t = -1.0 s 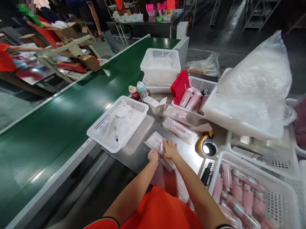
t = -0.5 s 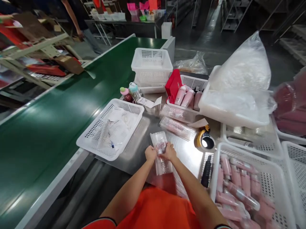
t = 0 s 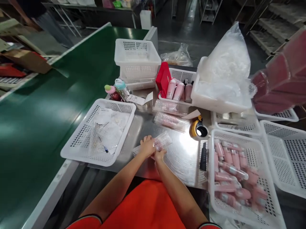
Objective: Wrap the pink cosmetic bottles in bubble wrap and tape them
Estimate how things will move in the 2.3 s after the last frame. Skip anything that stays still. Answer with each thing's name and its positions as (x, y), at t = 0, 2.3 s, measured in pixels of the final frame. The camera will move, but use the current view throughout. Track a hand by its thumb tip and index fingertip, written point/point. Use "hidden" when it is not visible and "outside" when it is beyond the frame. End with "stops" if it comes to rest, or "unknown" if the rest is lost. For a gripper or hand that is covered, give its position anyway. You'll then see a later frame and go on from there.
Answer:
yellow tape dispenser: (198, 128) (159, 147)
left hand: (155, 146)/(155, 142) (150, 150)/(149, 142)
right hand: (152, 144)/(156, 146) (160, 144)/(161, 151)

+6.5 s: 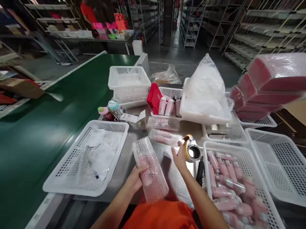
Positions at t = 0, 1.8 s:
bubble-wrapped pink bottle: (150, 169) (160, 136)
left hand: (151, 166)/(149, 161) (158, 137)/(151, 129)
right hand: (172, 149)/(175, 144) (164, 142)/(161, 134)

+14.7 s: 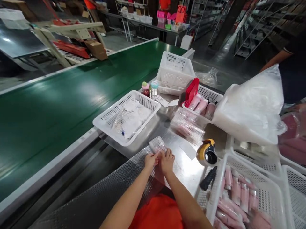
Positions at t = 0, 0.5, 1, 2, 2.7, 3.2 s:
pink cosmetic bottle: (162, 155) (162, 156) (169, 151) (161, 158) (169, 152) (169, 152)
bubble wrap sheet: (155, 159) (158, 160) (164, 157) (156, 163) (161, 160) (163, 159)
black utility knife: (208, 178) (208, 178) (208, 178) (208, 178) (190, 174) (178, 172)
right hand: (162, 159)/(162, 152) (162, 160)/(167, 152) (169, 156)/(174, 145) (156, 165)/(153, 155) unknown

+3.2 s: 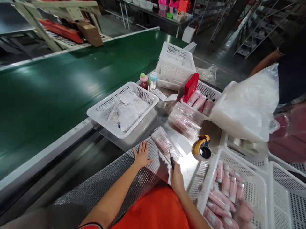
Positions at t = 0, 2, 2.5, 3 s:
bubble wrap sheet: (159, 153) (163, 142) (165, 147) (160, 146)
black utility knife: (173, 165) (188, 174) stops
right hand: (173, 168)/(173, 161) (166, 149)/(163, 147) (168, 151)/(163, 146) (188, 154)/(189, 148)

